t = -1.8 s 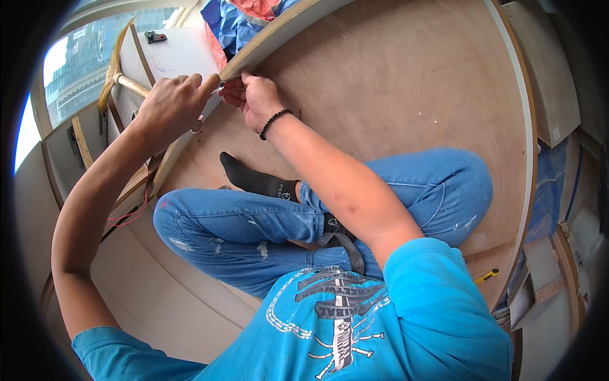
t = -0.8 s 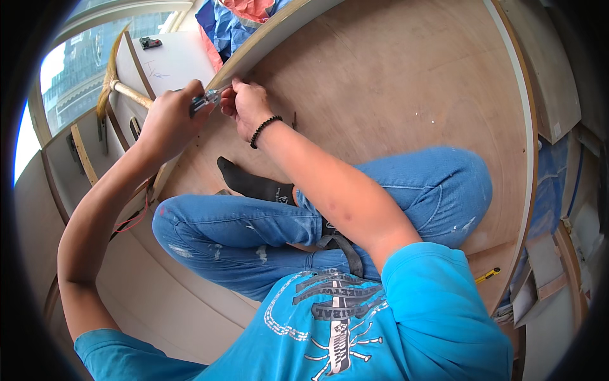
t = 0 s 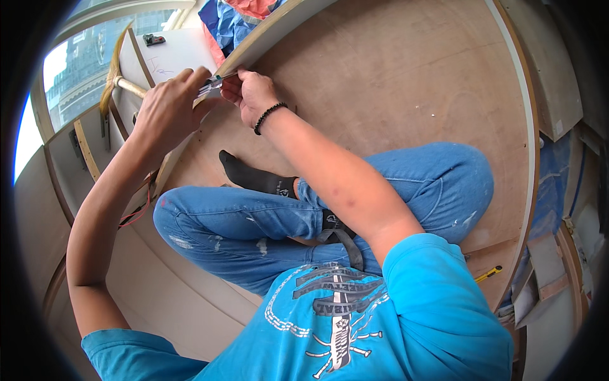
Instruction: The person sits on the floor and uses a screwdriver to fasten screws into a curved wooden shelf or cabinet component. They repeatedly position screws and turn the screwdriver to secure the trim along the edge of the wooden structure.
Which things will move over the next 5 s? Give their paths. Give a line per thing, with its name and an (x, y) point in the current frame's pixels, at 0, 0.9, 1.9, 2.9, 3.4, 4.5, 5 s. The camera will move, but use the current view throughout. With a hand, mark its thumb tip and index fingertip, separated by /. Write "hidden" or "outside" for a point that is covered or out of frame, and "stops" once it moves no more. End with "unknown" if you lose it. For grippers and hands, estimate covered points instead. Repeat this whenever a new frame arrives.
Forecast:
blue-handled screwdriver: (213, 84) (216, 82) (209, 84) (255, 92) (400, 51) outside outside
left hand: (218, 85)/(198, 84) (215, 86)/(208, 89) (213, 89)/(196, 87) (241, 122)/(244, 114) (391, 34)/(407, 39) outside outside
right hand: (240, 66)/(227, 71) (240, 71)/(226, 75) (236, 71)/(227, 78) (264, 93)/(258, 92) (398, 75)/(416, 51) outside outside

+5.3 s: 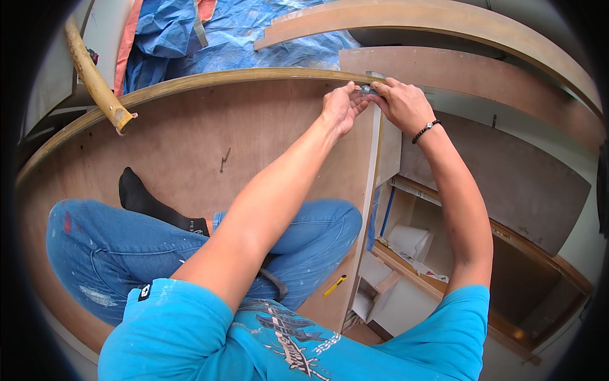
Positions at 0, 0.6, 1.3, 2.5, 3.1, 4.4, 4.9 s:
right hand: (373, 94)/(380, 89) (370, 90)/(371, 99) (363, 94)/(366, 84) (372, 90)/(373, 104) (367, 102)/(376, 88) (365, 84)/(371, 95) (373, 76)/(376, 87)

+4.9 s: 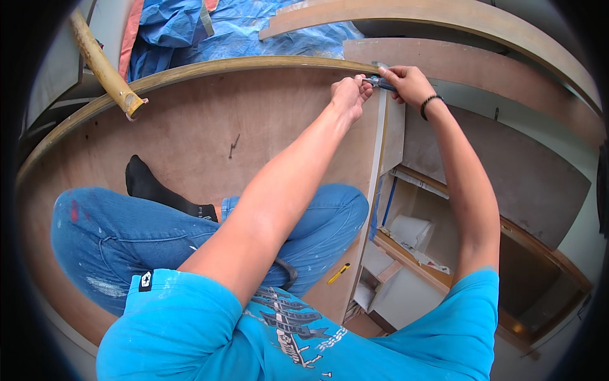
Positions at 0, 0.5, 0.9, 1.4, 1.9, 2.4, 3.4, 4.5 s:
blue-handled screwdriver: (374, 82) (363, 86) (362, 82) (373, 84) (371, 88) (371, 83) (369, 78) (373, 84)
right hand: (379, 68)/(382, 79) (365, 89)/(371, 97) (365, 73)/(377, 81) (370, 75)/(384, 91) (373, 81)/(375, 99) (375, 77)/(375, 93) (372, 68)/(376, 86) (379, 73)/(381, 87)

